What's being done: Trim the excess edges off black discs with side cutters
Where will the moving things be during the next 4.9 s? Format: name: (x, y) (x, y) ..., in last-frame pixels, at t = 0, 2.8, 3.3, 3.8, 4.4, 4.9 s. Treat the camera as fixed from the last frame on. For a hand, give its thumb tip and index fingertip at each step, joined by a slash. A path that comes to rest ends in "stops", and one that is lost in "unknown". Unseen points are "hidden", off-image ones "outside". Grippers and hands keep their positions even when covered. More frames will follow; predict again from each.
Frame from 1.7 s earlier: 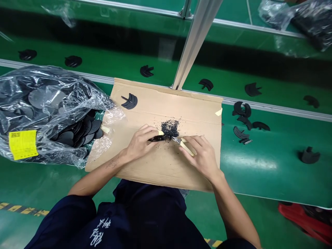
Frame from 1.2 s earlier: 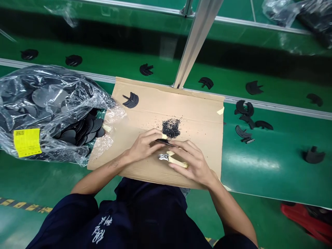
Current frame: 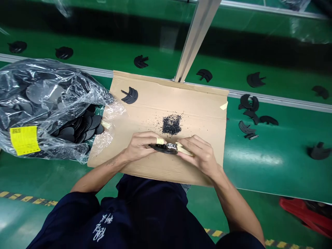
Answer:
side cutters with pale yellow handles: (179, 148) (201, 148) stops
black disc with curved stemmed piece: (164, 148) (85, 53) stops
curved black piece with stem: (141, 62) (146, 68) (141, 149) (158, 155) (162, 143) (176, 137)
flat black disc: hidden hidden hidden hidden (128, 129) (168, 139)
left hand: (163, 148)/(167, 143) (151, 72)/(149, 73) (150, 137)/(151, 135) (103, 123)/(110, 117) (132, 128)/(130, 118) (167, 135)/(174, 124)

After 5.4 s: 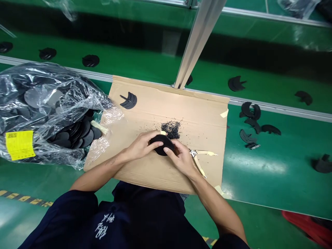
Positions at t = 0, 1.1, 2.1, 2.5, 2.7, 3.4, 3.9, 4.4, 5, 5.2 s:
side cutters with pale yellow handles: (198, 157) (198, 157) (198, 157) (199, 153) (198, 154) (175, 160) (175, 160) (181, 148) (181, 156) (174, 157)
curved black piece with stem: (165, 145) (166, 150) (159, 149) (156, 151) (156, 152) (155, 158) (155, 158) (156, 150) (163, 140) (164, 143)
flat black disc: (160, 145) (162, 150) (156, 150) (154, 151) (153, 153) (153, 158) (153, 158) (154, 151) (161, 141) (163, 144)
left hand: (163, 142)/(166, 135) (166, 155)/(168, 146) (159, 152)/(162, 143) (156, 152)/(161, 144) (154, 152)/(160, 146) (158, 161)/(162, 153) (159, 162)/(162, 155) (161, 156)/(164, 147) (163, 141)/(160, 138) (164, 143)/(162, 139)
right hand: (164, 147)/(163, 145) (168, 152)/(165, 149) (182, 156)/(187, 139) (197, 158)/(198, 144) (197, 158)/(194, 144) (172, 163)/(169, 150) (173, 163)/(168, 150) (178, 150)/(176, 140) (176, 157)/(174, 150) (170, 159)/(168, 151)

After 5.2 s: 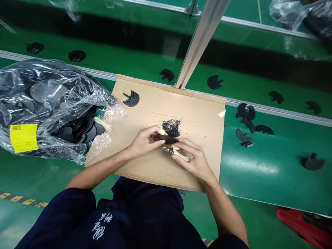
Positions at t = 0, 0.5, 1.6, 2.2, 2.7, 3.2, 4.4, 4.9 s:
side cutters with pale yellow handles: (176, 152) (184, 149) (179, 151) (178, 146) (186, 145) (187, 149) (201, 136) (176, 150)
curved black piece with stem: (167, 139) (164, 147) (165, 151) (166, 145) (170, 141) (172, 144) (122, 64) (122, 64)
flat black disc: (165, 140) (163, 147) (164, 152) (165, 146) (169, 142) (171, 145) (122, 64) (122, 64)
curved black piece with stem: (167, 75) (167, 75) (167, 75) (167, 75) (167, 75) (167, 75) (167, 72) (145, 150)
left hand: (166, 139)/(164, 135) (160, 144)/(168, 140) (162, 149)/(168, 146) (166, 148)/(171, 143) (167, 142)/(170, 137) (172, 140)/(174, 141) (160, 75)/(162, 74) (147, 136)/(148, 137)
right hand: (172, 154)/(170, 146) (179, 152)/(179, 142) (179, 149)/(173, 142) (179, 144)/(176, 139) (178, 142)/(177, 138) (182, 144)/(179, 141) (198, 132)/(192, 130) (172, 146)/(168, 146)

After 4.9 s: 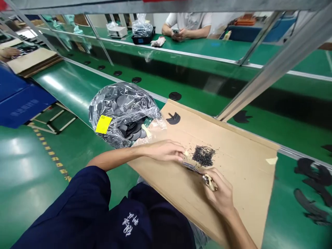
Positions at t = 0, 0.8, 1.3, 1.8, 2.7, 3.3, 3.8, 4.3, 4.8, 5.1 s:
side cutters with pale yellow handles: (209, 181) (227, 172) (235, 176) (228, 175) (219, 175) stops
curved black piece with stem: (191, 166) (214, 163) (226, 167) (219, 165) (211, 163) (210, 163) (210, 164) (211, 163) (211, 164) (210, 167)
flat black disc: hidden (178, 140) (201, 163) (198, 161) (197, 162) (196, 162) (196, 162) (197, 162) (196, 163) (196, 166)
left hand: (180, 156)/(181, 158) (175, 137)/(175, 136) (197, 163)/(204, 166) (199, 163)/(205, 156) (199, 160)/(197, 153) (198, 161)/(195, 152) (197, 161)/(195, 152) (200, 161)/(200, 157) (201, 162)/(199, 158) (201, 166)/(199, 162)
right hand: (203, 175)/(200, 174) (213, 164)/(217, 173) (221, 166)/(223, 172) (214, 165)/(218, 172) (206, 166)/(208, 169) stops

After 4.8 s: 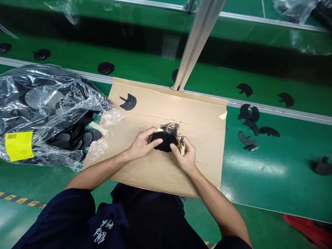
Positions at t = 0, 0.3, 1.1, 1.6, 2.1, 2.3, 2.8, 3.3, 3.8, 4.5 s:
side cutters with pale yellow handles: (182, 146) (182, 145) (181, 145) (181, 146) (180, 146) (180, 145) (180, 145) (178, 149) (178, 151) (176, 154)
left hand: (163, 140)/(163, 134) (165, 143)/(165, 139) (165, 144)/(165, 139) (165, 144)/(166, 139) (165, 144)/(166, 139) (165, 144)/(165, 139) (165, 144)/(165, 141) (164, 147)/(166, 143) (167, 149)/(165, 140) (165, 150)/(165, 143)
right hand: (170, 142)/(173, 142) (170, 142)/(173, 141) (170, 142)/(171, 141) (170, 143)/(172, 142) (170, 143)/(171, 141) (169, 143)/(171, 141) (169, 144)/(171, 141) (168, 147)/(169, 144) (168, 148)/(169, 147) (172, 148)/(167, 148)

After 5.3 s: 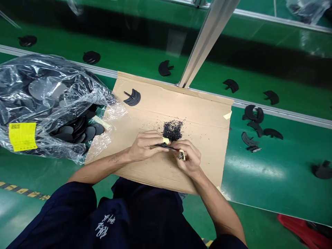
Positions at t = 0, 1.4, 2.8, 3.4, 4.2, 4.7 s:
side cutters with pale yellow handles: (182, 155) (181, 147) (172, 153) (181, 144) (180, 146) (181, 141)
flat black disc: (162, 146) (161, 144) (164, 140) (165, 143) (166, 144) (165, 139)
left hand: (170, 149)/(172, 143) (167, 149)/(171, 143) (163, 138)/(169, 136) (165, 142)/(170, 139) (166, 145)/(171, 140) (168, 141)/(171, 135)
right hand: (174, 149)/(172, 147) (179, 143)/(175, 137) (175, 145)/(170, 145) (179, 141)/(173, 135) (179, 141)/(171, 140) (181, 138)/(176, 132)

